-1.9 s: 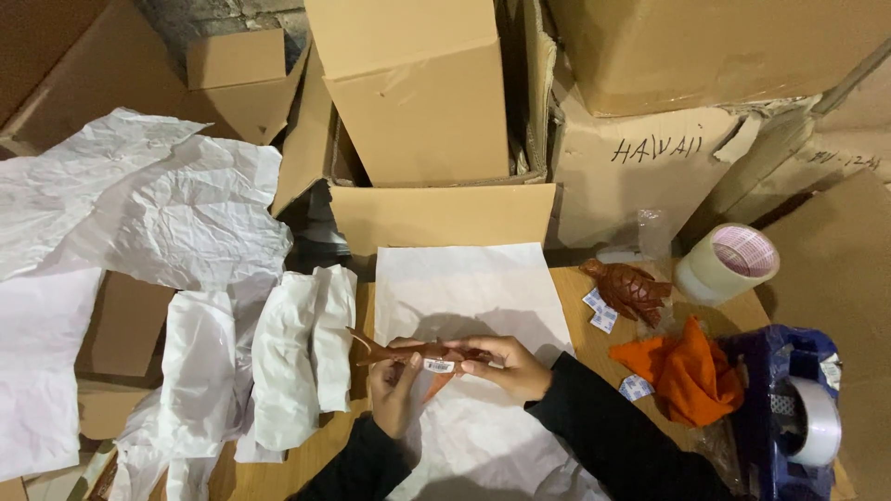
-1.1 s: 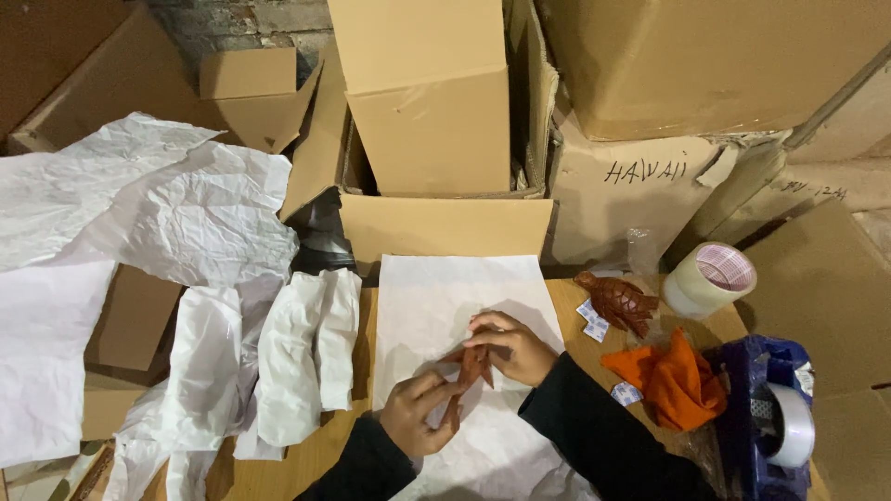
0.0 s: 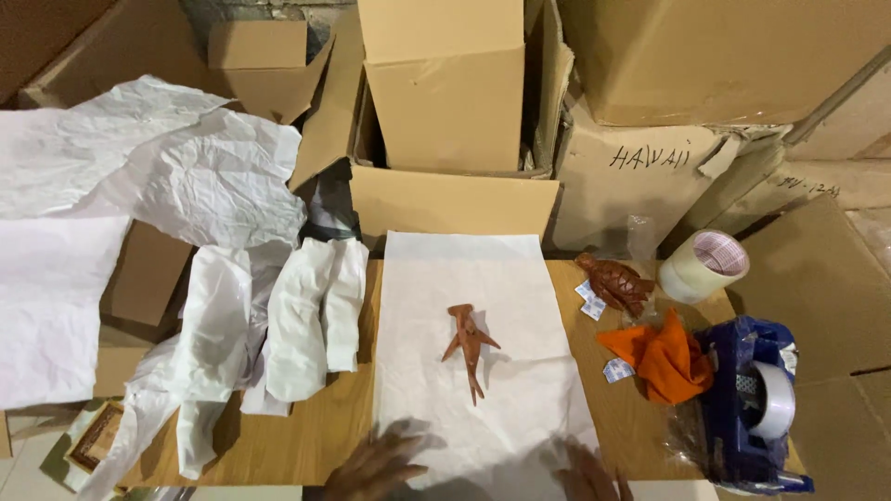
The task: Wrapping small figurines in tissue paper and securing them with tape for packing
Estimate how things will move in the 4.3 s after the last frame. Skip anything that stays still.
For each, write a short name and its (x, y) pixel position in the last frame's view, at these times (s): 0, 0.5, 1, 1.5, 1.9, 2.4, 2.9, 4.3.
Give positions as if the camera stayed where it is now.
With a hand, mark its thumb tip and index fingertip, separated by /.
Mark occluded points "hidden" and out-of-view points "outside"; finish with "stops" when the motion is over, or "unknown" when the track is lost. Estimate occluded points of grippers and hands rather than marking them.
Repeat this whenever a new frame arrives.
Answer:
white tissue paper sheet: (476, 359) (476, 359) (474, 339) (474, 328) (472, 328) (471, 325) (468, 327) (468, 335)
left hand: (403, 476)/(426, 460) outside/(406, 461) (369, 439)/(388, 430) (373, 390)/(355, 382) (480, 433)/(496, 394) (477, 424)/(486, 397) (480, 433)/(485, 390) (468, 411)/(483, 385)
right hand: (555, 464)/(550, 453) (553, 469)/(545, 457) (609, 469)/(604, 439) (576, 351)/(594, 335) (557, 346)/(581, 324) (489, 406)/(481, 379) (520, 389)/(539, 352) outside/(479, 457)

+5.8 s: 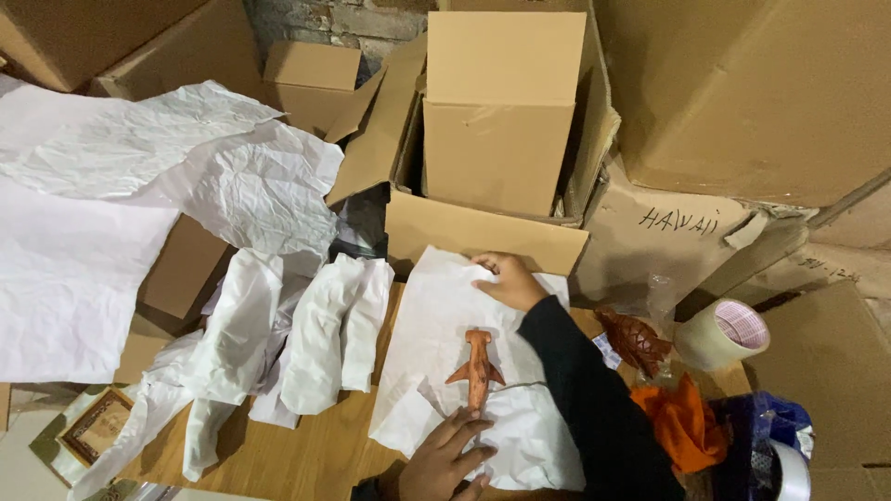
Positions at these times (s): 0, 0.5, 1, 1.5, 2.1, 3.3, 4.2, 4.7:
white tissue paper sheet: (473, 365) (475, 388) (476, 393) (475, 393) (476, 391) (480, 392) (484, 399) (504, 427)
left hand: (487, 474)/(490, 452) (486, 470)/(492, 448) (486, 471)/(484, 445) (486, 465)/(459, 411) (489, 461)/(469, 393) (491, 480)/(472, 369) (489, 481)/(492, 393) (467, 500)/(504, 419)
right hand: (474, 283)/(471, 262) (489, 397)/(470, 388) (468, 410)/(453, 392) (507, 407)/(502, 366) (512, 423)/(494, 409) (493, 416)/(493, 388) (547, 409)/(559, 381) (616, 429)/(610, 396)

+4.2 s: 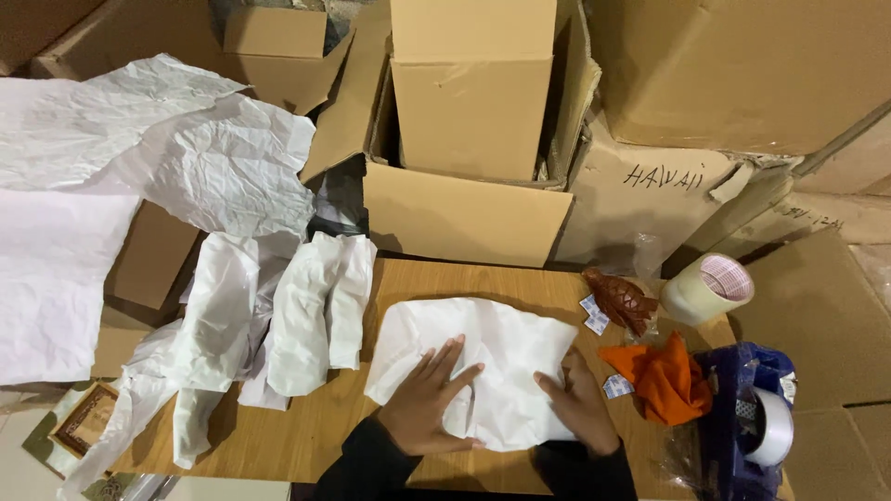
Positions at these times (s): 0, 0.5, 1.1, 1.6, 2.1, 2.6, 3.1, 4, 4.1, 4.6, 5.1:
white tissue paper sheet: (473, 370) (494, 397) (472, 389) (471, 388) (475, 390) (480, 395) (476, 393) (475, 401) (475, 400) (480, 400) (483, 401)
left hand: (481, 449)/(481, 364) (459, 470)/(493, 389) (456, 453)/(475, 381) (434, 420)/(446, 398) (473, 417)/(472, 384) (475, 399)/(470, 388) (449, 403)/(456, 391) (443, 409)/(444, 393) (423, 421)/(441, 391) (405, 430)/(441, 410) (417, 435)/(444, 414)
right hand: (537, 375)/(548, 347) (604, 391)/(597, 360) (489, 391)/(488, 363) (482, 401)/(495, 365) (484, 410)/(499, 376) (508, 408)/(504, 381) (461, 398)/(463, 393) (480, 404)/(477, 400) (482, 407)/(476, 402) (554, 409)/(524, 389) (537, 439)/(510, 416)

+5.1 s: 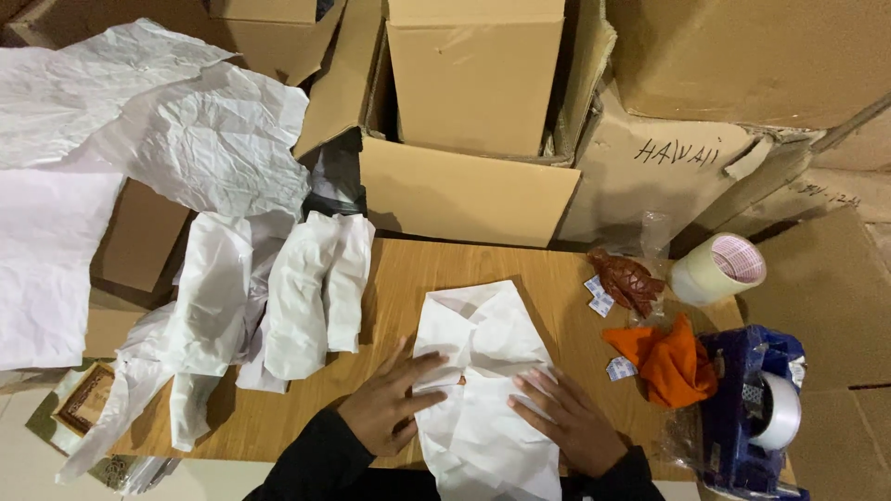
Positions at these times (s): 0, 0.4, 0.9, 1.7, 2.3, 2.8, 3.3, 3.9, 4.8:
white tissue paper sheet: (484, 385) (480, 386) (475, 385) (475, 380) (476, 364) (477, 362) (480, 362) (476, 352) (473, 351)
left hand: (417, 419)/(445, 399) (415, 417)/(457, 394) (437, 415)/(465, 398) (455, 426)/(466, 390) (453, 406)/(468, 383) (446, 395)/(454, 371) (446, 392)/(451, 367) (445, 381)/(444, 360) (463, 409)/(457, 381)
right hand: (538, 424)/(512, 400) (511, 444)/(490, 394) (534, 439)/(491, 414) (543, 444)/(488, 429) (499, 431)/(488, 399) (494, 409)/(500, 393) (470, 472)/(456, 450) (455, 409)/(457, 373) (478, 412)/(471, 385)

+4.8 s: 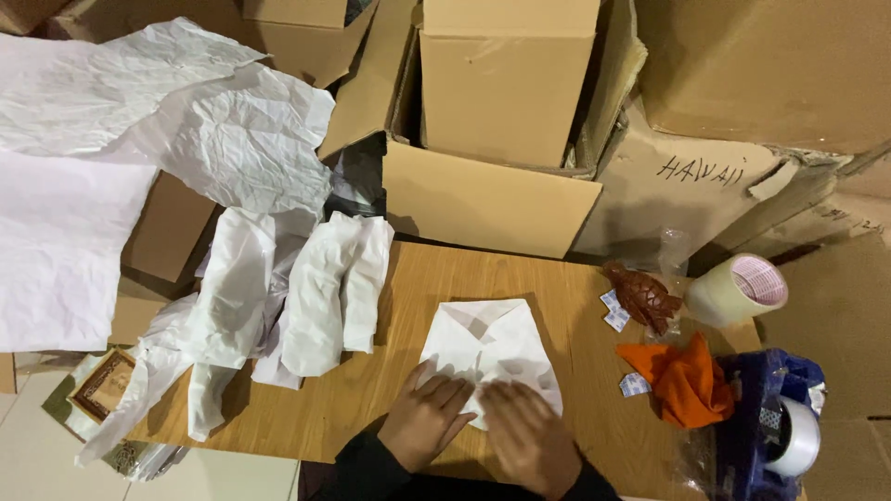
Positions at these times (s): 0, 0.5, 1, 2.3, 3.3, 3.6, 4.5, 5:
left hand: (476, 415)/(471, 387) (471, 409)/(470, 381) (464, 403)/(466, 379) (462, 400)/(471, 383) (472, 412)/(477, 389) (465, 411)/(468, 390) (450, 399)/(459, 389) (449, 393)/(461, 381)
right hand: (492, 419)/(486, 391) (480, 401)/(504, 366) (512, 392)/(509, 379) (511, 410)/(509, 378) (466, 419)/(491, 390) (457, 416)/(495, 399) (460, 408)/(491, 396) (457, 400)/(476, 400)

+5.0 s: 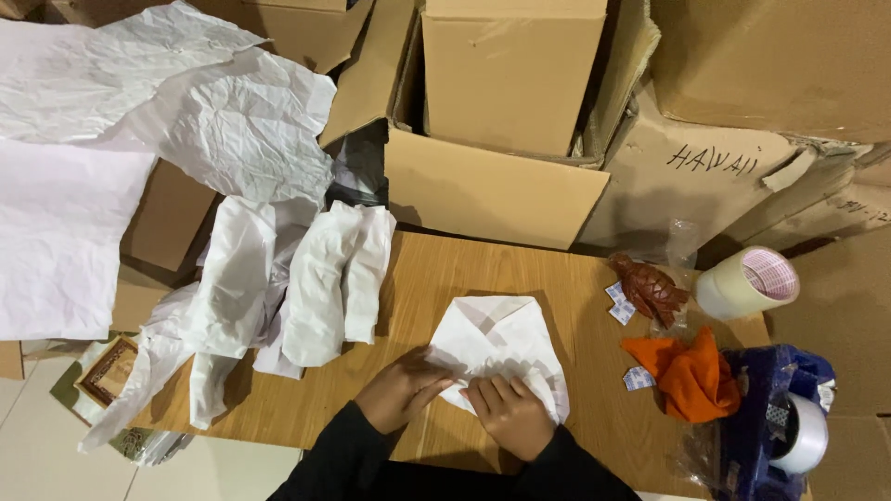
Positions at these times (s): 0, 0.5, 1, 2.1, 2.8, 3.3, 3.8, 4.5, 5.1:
white tissue paper sheet: (497, 356) (497, 357) (491, 354) (493, 375) (492, 398) (500, 387) (501, 393) stops
left hand: (450, 385)/(463, 373) (458, 391)/(457, 381) (487, 411)/(492, 391) (476, 399)/(485, 392) (482, 398)/(482, 387) (477, 395)/(481, 386) (475, 397)/(469, 408) (482, 403)/(491, 390) (481, 403)/(509, 381)
right hand: (458, 392)/(478, 392) (463, 403)/(483, 378) (476, 402)/(503, 392) (478, 353)/(475, 314) (487, 379)/(494, 374) (502, 413)/(478, 395) (531, 406)/(533, 348) (535, 395)/(516, 368) (517, 412)/(519, 379)

